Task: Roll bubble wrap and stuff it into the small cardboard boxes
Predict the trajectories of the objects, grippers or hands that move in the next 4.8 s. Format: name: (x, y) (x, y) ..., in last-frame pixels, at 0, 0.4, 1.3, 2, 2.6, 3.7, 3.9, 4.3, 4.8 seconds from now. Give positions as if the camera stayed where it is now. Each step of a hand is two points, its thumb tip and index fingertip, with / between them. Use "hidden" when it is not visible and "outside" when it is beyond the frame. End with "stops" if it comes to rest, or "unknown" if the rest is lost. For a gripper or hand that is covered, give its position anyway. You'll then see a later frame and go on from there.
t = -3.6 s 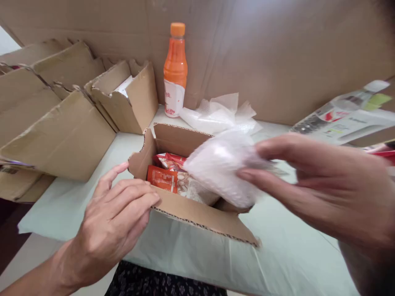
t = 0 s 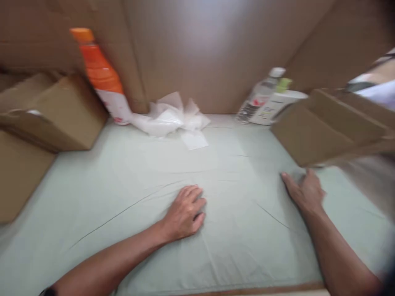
cardboard box with white carton: (62, 113) (62, 113) (119, 190) (128, 150) (114, 153) (127, 146) (135, 147) (129, 147) (121, 125)
long bubble wrap strip: (162, 122) (162, 122) (162, 122) (162, 122) (162, 122) (238, 135) (178, 199) stops
left hand: (201, 213)/(206, 205) (161, 176)/(159, 155) outside (111, 179)/(99, 168) (111, 182)/(97, 173) (109, 181)/(95, 165) (108, 180)/(95, 165) (108, 180)/(102, 169) (102, 153)/(100, 144)

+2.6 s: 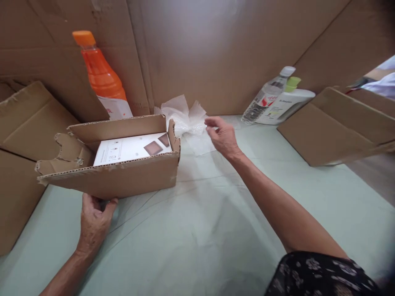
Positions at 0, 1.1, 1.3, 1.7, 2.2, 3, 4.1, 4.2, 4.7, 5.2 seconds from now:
cardboard box with white carton: (117, 162) (132, 155) (141, 156) (137, 158) (126, 134) (116, 130) stops
long bubble wrap strip: (185, 123) (303, 160) (203, 221) (203, 221) (203, 221) (202, 219) (150, 295) (155, 282) (158, 264) (154, 271)
left hand: (119, 197)/(103, 188) (117, 197)/(101, 179) (116, 196)/(101, 179) (117, 196)/(109, 184) (107, 166)/(104, 155) (136, 217)/(142, 201) (158, 291)/(164, 259) (160, 278)/(164, 245) outside/(171, 276) (161, 289)/(170, 262)
right hand: (207, 127)/(202, 120) (283, 151)/(253, 167) (214, 158)/(220, 159) (172, 185)/(173, 165) (150, 156)/(152, 143) (206, 217)/(202, 202) (202, 291)/(207, 261) outside/(211, 273) (191, 295)/(178, 288) (188, 280)/(179, 272)

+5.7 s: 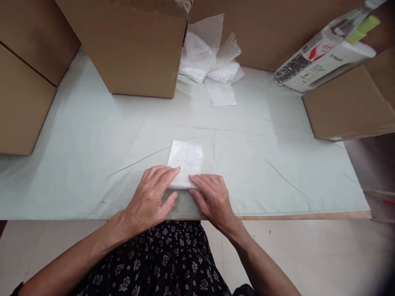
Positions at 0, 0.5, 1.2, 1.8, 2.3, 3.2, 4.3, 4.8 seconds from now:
cardboard box with white carton: (133, 47) (133, 47) (133, 47) (136, 69) (94, 81) (135, 108) (146, 95) (206, 131)
long bubble wrap strip: (185, 166) (184, 167) (192, 177) (233, 174) hidden (83, 93) (97, 71) (97, 71)
left hand: (174, 188)/(183, 168) (169, 176)/(161, 152) (156, 149)/(159, 117) (106, 34)/outside (61, 145)/outside (102, 141)/(66, 113) (113, 125)/(108, 110) (161, 152)/(160, 135)
right hand: (193, 188)/(187, 179) (192, 179)/(188, 172) (197, 173)/(196, 173) (250, 166)/(242, 164) unknown

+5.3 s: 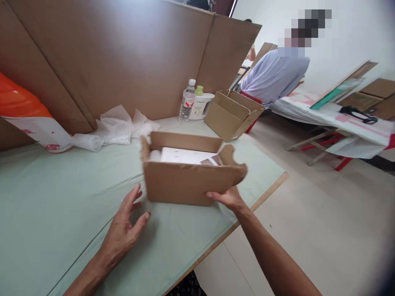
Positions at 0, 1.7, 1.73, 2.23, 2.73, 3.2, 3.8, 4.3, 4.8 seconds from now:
cardboard box with white carton: (188, 171) hidden hidden (214, 148) stops
cardboard box with purple tissue packs: outside outside outside outside (94, 208) (86, 189) (64, 175) (62, 173) (47, 175)
short bubble wrap sheet: hidden (103, 128) (103, 128) (103, 128) (103, 128) (103, 128) (103, 128) (133, 105) (119, 107)
left hand: (139, 210)/(133, 188) (97, 271)/(110, 247) (88, 270)/(101, 246) unknown
right hand: (206, 194)/(208, 174) (173, 209)/(165, 193) (173, 209)/(165, 193) (129, 244)/(120, 239) (136, 236)/(132, 214) (117, 218)/(120, 197) (143, 132)/(143, 129) (147, 94)/(147, 97) (141, 79)/(145, 87)

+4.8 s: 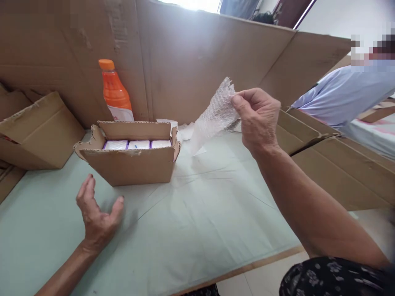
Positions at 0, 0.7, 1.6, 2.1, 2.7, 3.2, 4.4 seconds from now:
cardboard box with purple tissue packs: (133, 155) (133, 155) (136, 145) (128, 129) stops
short bubble wrap sheet: (215, 115) (198, 204) (163, 217) (163, 217) (167, 213) (163, 208) (157, 208)
left hand: (125, 196)/(98, 176) (176, 222)/(195, 216) (117, 167)/(112, 159) (111, 161)/(101, 151) (133, 231)/(144, 223) (120, 210)/(125, 210) (123, 214)/(126, 210)
right hand: (233, 93)/(231, 100) (210, 213)/(199, 168) (159, 162)/(163, 155) (160, 153)/(160, 145) (201, 203)/(196, 192) (192, 188)/(188, 189) (181, 195)/(180, 193)

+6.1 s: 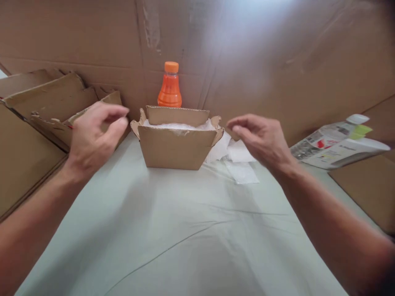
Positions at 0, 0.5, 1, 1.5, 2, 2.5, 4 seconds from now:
cardboard box with purple tissue packs: (177, 140) (201, 179) (184, 201) (316, 279) outside outside outside
left hand: (128, 117)/(131, 110) (160, 186)/(156, 169) unknown
right hand: (234, 127)/(226, 126) (234, 201)/(237, 194) (232, 257)/(236, 189) outside outside (360, 254)/outside (364, 248)/(352, 240)

